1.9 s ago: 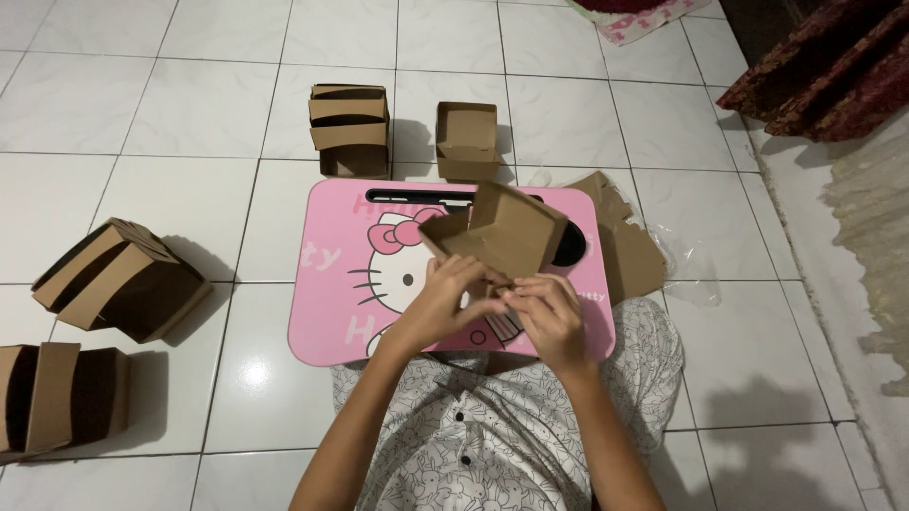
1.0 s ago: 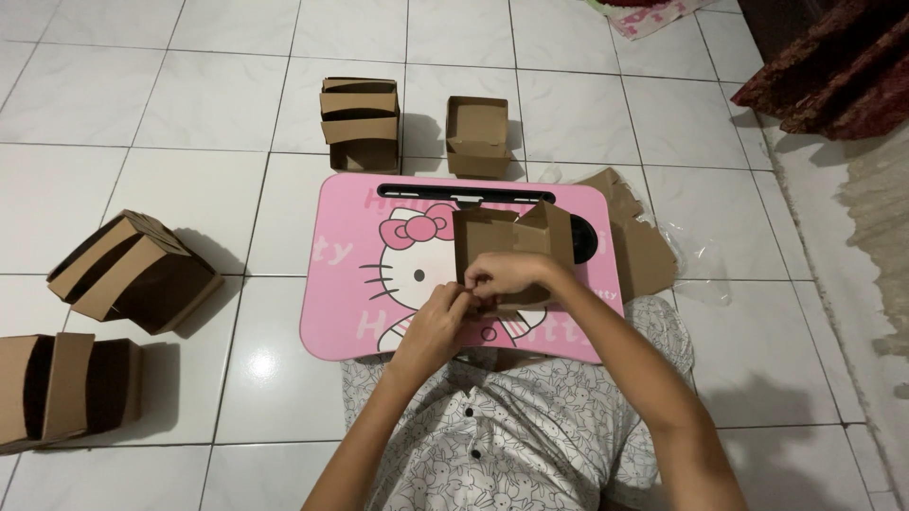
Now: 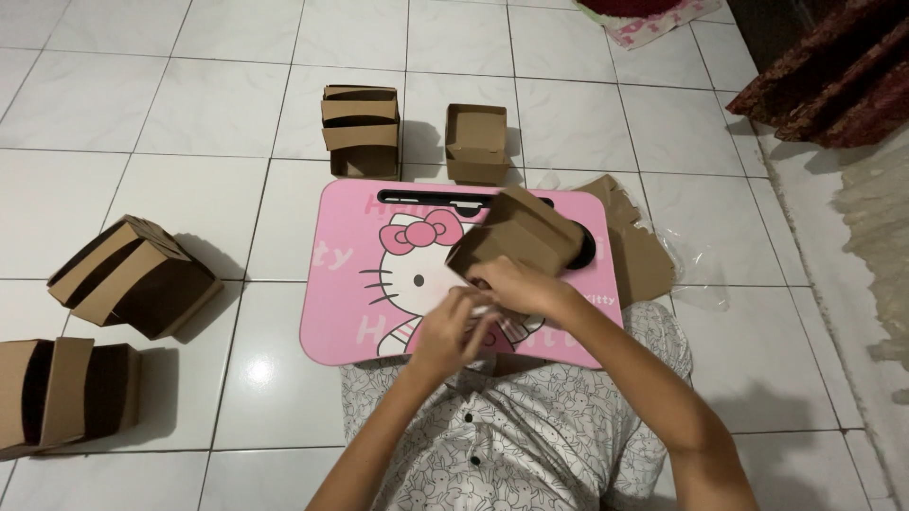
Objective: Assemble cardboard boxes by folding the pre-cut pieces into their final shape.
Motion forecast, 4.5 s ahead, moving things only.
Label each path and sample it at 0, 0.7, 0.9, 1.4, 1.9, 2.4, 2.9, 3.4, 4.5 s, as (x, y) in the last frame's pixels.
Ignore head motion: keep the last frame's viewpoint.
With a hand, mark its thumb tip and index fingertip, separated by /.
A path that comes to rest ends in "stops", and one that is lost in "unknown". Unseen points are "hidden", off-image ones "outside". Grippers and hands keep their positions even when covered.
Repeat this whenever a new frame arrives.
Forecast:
left hand: (495, 315)/(491, 306) (499, 295)/(496, 289) (502, 284)/(504, 280) (502, 279)/(502, 287) (499, 288)/(493, 301) (499, 291)/(493, 303) (502, 292)/(491, 306) (501, 306)/(506, 305) (502, 311)/(505, 310)
right hand: (483, 309)/(477, 302) (545, 283)/(530, 270) (529, 288)/(530, 271) (530, 281)/(525, 274) (530, 290)/(526, 284) (525, 289)/(521, 283) (520, 292)/(512, 288) (518, 311)/(507, 312) (514, 300)/(504, 297)

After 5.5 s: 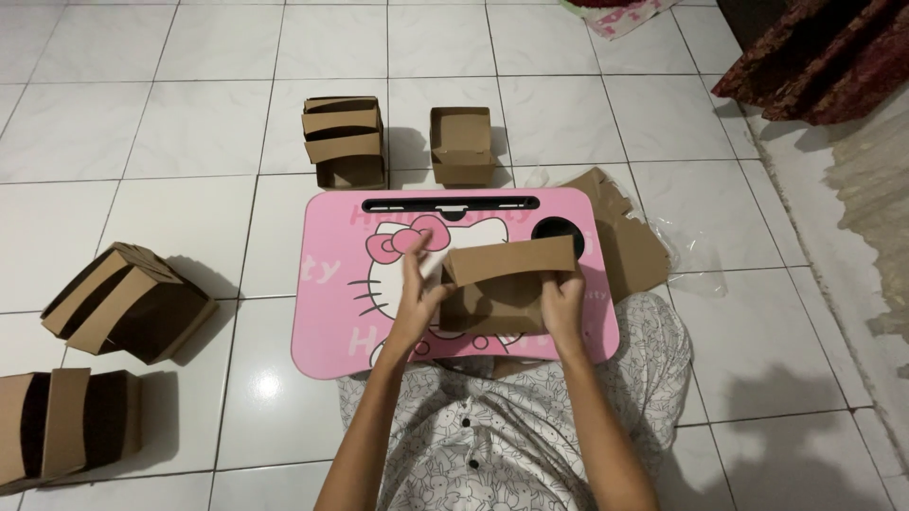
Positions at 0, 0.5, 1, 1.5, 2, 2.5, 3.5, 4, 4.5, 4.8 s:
brown cardboard clamshell box: (506, 284) (507, 281) (502, 268) (494, 266) (473, 222) (455, 189) (461, 187) (466, 202) (472, 206) (471, 209)
brown cardboard clamshell box: (462, 146) (462, 146) (462, 146) (462, 146) (462, 146) (462, 146) (500, 67) (481, 186) (483, 204) (482, 209)
left hand: (460, 290)/(435, 228) (455, 261)/(456, 256) (446, 253)/(449, 271) (450, 255)/(440, 252) (433, 209)/(423, 201) (408, 175)/(407, 159) (415, 185)/(408, 167) (428, 219)/(412, 187) (428, 227)/(414, 193) (424, 228)/(414, 193)
right hand: (538, 264)/(537, 255) (538, 250)/(552, 241) (545, 252)/(545, 239) (531, 251)/(554, 208) (498, 207)/(515, 165) (498, 137)/(495, 139) (496, 116)/(492, 111) (505, 233)/(488, 240) (513, 256)/(503, 261) (508, 261)/(492, 266)

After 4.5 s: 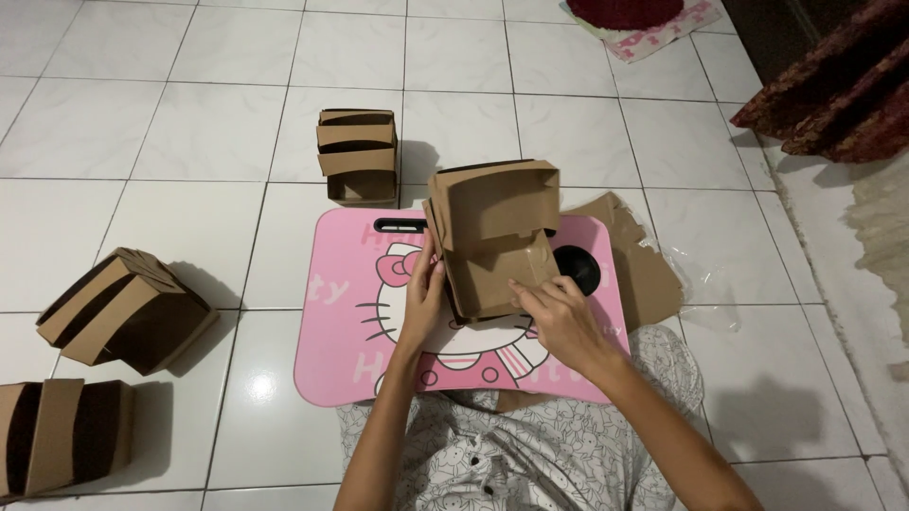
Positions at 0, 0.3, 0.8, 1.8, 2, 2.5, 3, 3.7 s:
brown cardboard clamshell box: (487, 244) (486, 247) (490, 252) (487, 253) (494, 255) (505, 245) (521, 135) (478, 172)
brown cardboard clamshell box: (497, 238) (496, 242) (500, 250) (496, 253) (501, 256) (508, 259) (521, 136) (478, 175)
left hand: (440, 263)/(428, 227) (436, 263)/(428, 227) (439, 263)/(428, 225) (465, 293)/(426, 240) (473, 288)/(440, 239) (462, 263)/(437, 225) (450, 231)/(421, 200) (423, 210)/(417, 199)
right hand: (529, 301)/(518, 305) (522, 304)/(505, 308) (513, 319)/(496, 302) (548, 276)/(559, 273) (531, 273)/(537, 261) (553, 271)/(568, 263) (548, 153)/(561, 143) (497, 173)/(514, 180)

